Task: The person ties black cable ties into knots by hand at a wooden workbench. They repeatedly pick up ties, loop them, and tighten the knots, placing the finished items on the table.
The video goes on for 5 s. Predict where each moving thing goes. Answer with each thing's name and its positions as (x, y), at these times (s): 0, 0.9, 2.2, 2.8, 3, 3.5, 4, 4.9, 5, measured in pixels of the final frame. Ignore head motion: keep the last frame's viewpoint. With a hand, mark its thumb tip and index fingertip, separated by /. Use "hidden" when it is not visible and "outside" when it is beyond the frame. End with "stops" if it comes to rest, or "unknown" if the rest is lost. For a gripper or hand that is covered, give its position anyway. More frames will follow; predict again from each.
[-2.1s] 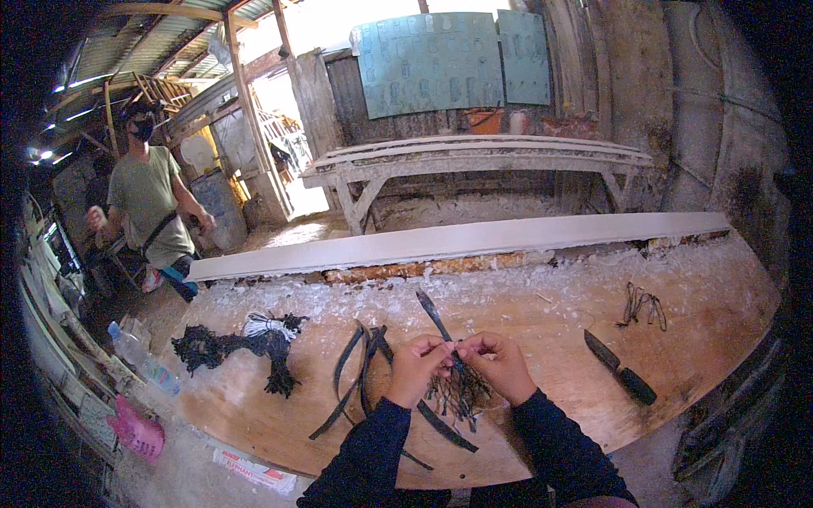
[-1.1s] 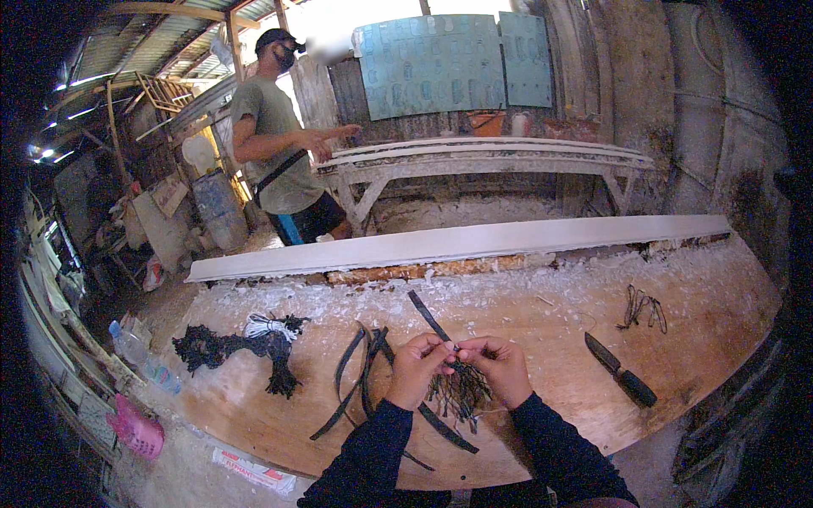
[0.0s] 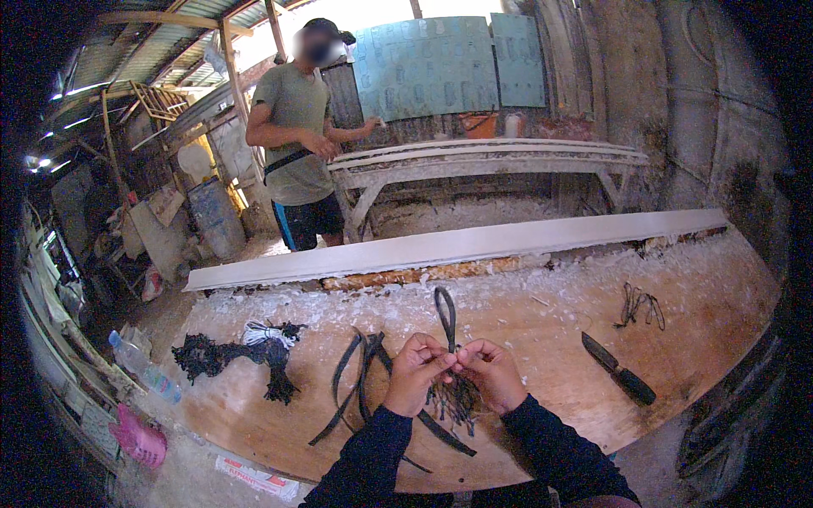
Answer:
short black rubber strip: (450, 324) (477, 343) (457, 354) (457, 354) (457, 354) (459, 353) (457, 353) stops
left hand: (450, 356)/(440, 349) (443, 366)/(436, 346) (447, 363)/(430, 328) (450, 357)/(447, 346) (450, 357)/(449, 351) (452, 357)/(456, 350) (458, 361)/(460, 355) (450, 359)/(451, 357) (449, 360)/(450, 358)
right hand: (464, 352)/(462, 355) (460, 379)/(456, 367) (462, 359)/(459, 354) (461, 358)/(459, 356) (464, 357)/(459, 356) (466, 356)/(463, 354) (463, 356)/(463, 352) stops

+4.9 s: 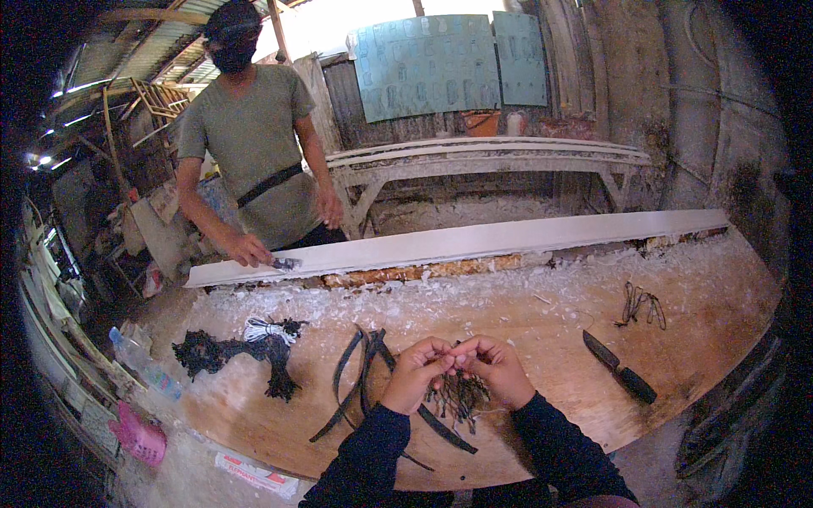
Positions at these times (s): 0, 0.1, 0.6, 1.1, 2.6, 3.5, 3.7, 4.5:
short black rubber strip: (455, 352) (454, 350) (458, 362) (475, 349) (460, 360) (465, 360) (464, 363) (460, 366)
left hand: (452, 356)/(453, 354) (451, 358)/(451, 356) (420, 352)/(422, 339) (468, 355)/(467, 344) (450, 360)/(452, 355) (459, 371)/(461, 363) (456, 371)/(459, 364) (457, 371)/(457, 354)
right hand: (461, 357)/(453, 358) (460, 358)/(454, 357) (480, 361)/(490, 355) (483, 355)/(484, 348) (467, 370)/(465, 366) (470, 369)/(468, 354) (470, 372)/(472, 362) (483, 362)/(490, 356)

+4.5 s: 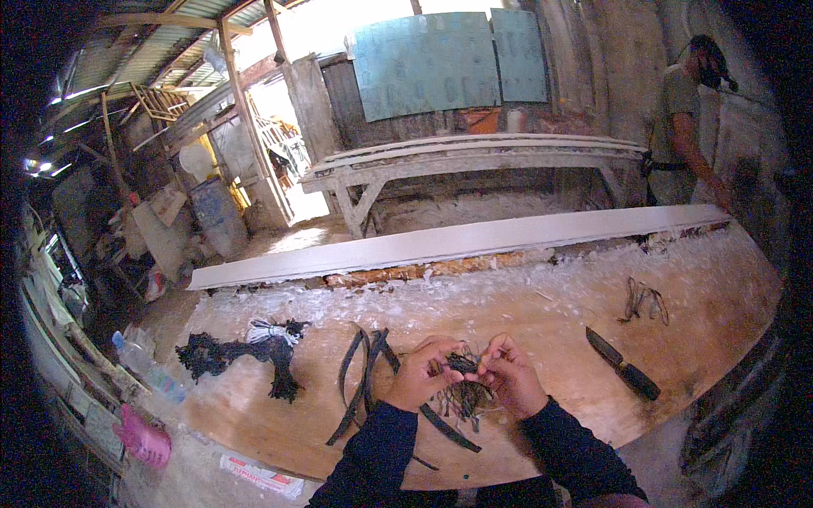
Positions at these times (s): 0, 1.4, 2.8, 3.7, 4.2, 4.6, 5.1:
short black rubber strip: (462, 364) (463, 348) (472, 356) (455, 367) (487, 371) (459, 354) (452, 370)
left hand: (460, 370)/(460, 352) (439, 356)/(445, 337) (466, 369)/(456, 370) (439, 358)/(443, 352) (476, 396)/(475, 392) (438, 349)/(432, 355) (439, 356)/(439, 352)
right hand: (485, 360)/(492, 354) (484, 364)/(478, 341) (492, 352)/(486, 342) (465, 392)/(465, 383) (486, 356)/(485, 345) (479, 363)/(479, 357) (462, 391)/(460, 386)

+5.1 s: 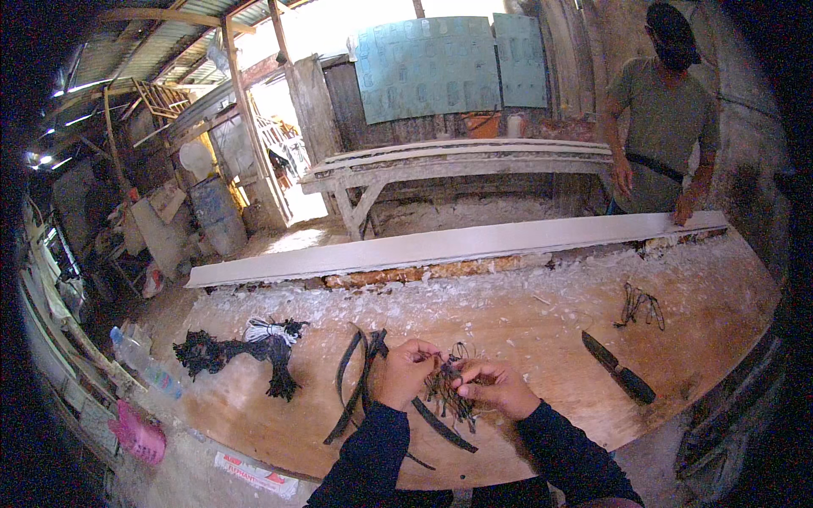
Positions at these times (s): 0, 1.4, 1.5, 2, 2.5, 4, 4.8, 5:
short black rubber strip: (450, 371) (455, 363) (460, 363) (464, 354) (436, 370) (460, 359) (437, 372) (446, 368)
left hand: (437, 357)/(437, 353) (452, 371)/(452, 369) (461, 383)/(458, 382) (442, 357)/(438, 356) (428, 356)/(430, 352) (444, 359)/(437, 360) (429, 357)/(428, 352) (440, 360)/(439, 354)
right hand: (460, 392)/(458, 387) (464, 380)/(465, 374) (472, 366)/(477, 361) (476, 361)/(475, 356) (450, 406)/(443, 397) (474, 361)/(471, 353) (452, 401)/(446, 396) (454, 403)/(451, 397)

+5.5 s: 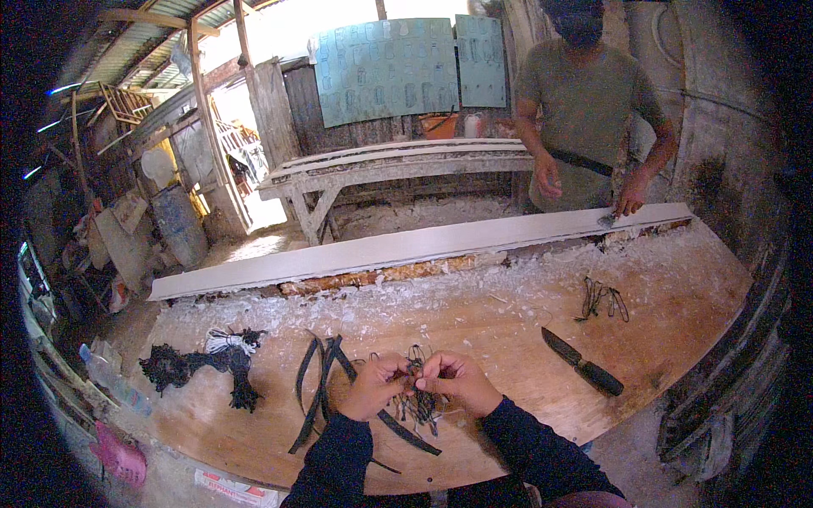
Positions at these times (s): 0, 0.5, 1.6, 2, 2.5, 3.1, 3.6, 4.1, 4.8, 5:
short black rubber strip: (414, 370) (440, 377) (398, 376) (419, 370) (443, 376) (396, 370) (413, 375) (425, 368) (441, 367) (456, 371)
left hand: (412, 382)/(415, 379) (440, 406)/(437, 406) (395, 355)/(392, 353) (413, 364)/(415, 360) (435, 399)/(438, 400) (388, 353)/(383, 352) (402, 359)/(399, 356) (416, 364)/(416, 362) (432, 381)/(434, 386) (456, 395)/(453, 402)
right hand: (421, 382)/(428, 381) (443, 359)/(439, 356) (410, 404)/(402, 393) (418, 390)/(429, 388) (444, 354)/(450, 352) (415, 401)/(408, 391) (418, 404)/(421, 394) (428, 377)/(434, 375) (447, 354)/(453, 351) (454, 351)/(455, 346)

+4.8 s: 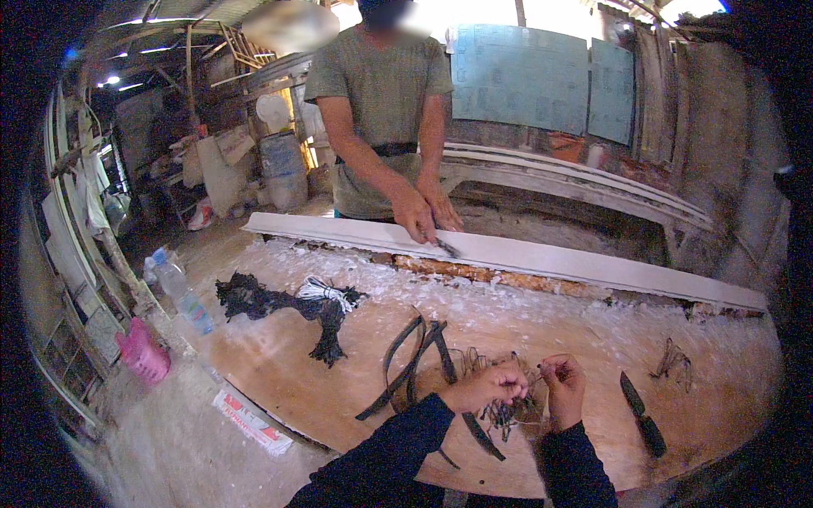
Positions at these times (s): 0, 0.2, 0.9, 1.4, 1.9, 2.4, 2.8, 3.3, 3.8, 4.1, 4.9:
short black rubber strip: (533, 380) (544, 387) (501, 363) hidden hidden hidden hidden hidden hidden hidden hidden
tangled pile of thin black cords: (498, 409) (498, 409) (498, 409) (498, 409) (498, 409) (501, 382) (527, 379) (528, 372) (551, 372) stops
long black rubber strip: (452, 380) (452, 380) (452, 380) (452, 380) (452, 380) (469, 398) (477, 401) (486, 403) (535, 395) (573, 403) (568, 397)
left hand: (522, 390)/(520, 396) (538, 409)/(531, 416) (486, 346)/(485, 347) (480, 345)/(476, 344) (426, 343)/(430, 336) (434, 349)/(445, 343) (443, 354)/(453, 353) (446, 363)/(460, 360) (470, 355)/(474, 353) (492, 362)/(492, 359) (508, 369)/(504, 373)
right hand: (542, 369)/(548, 368) (546, 368)/(550, 364) (518, 380)/(526, 379) (502, 394)/(509, 396) (526, 376)/(534, 368) (482, 422)/(480, 405) (507, 400)/(505, 384) (483, 408)/(488, 387) (497, 391)/(504, 382) (487, 394)/(477, 393) (510, 380)/(509, 383)

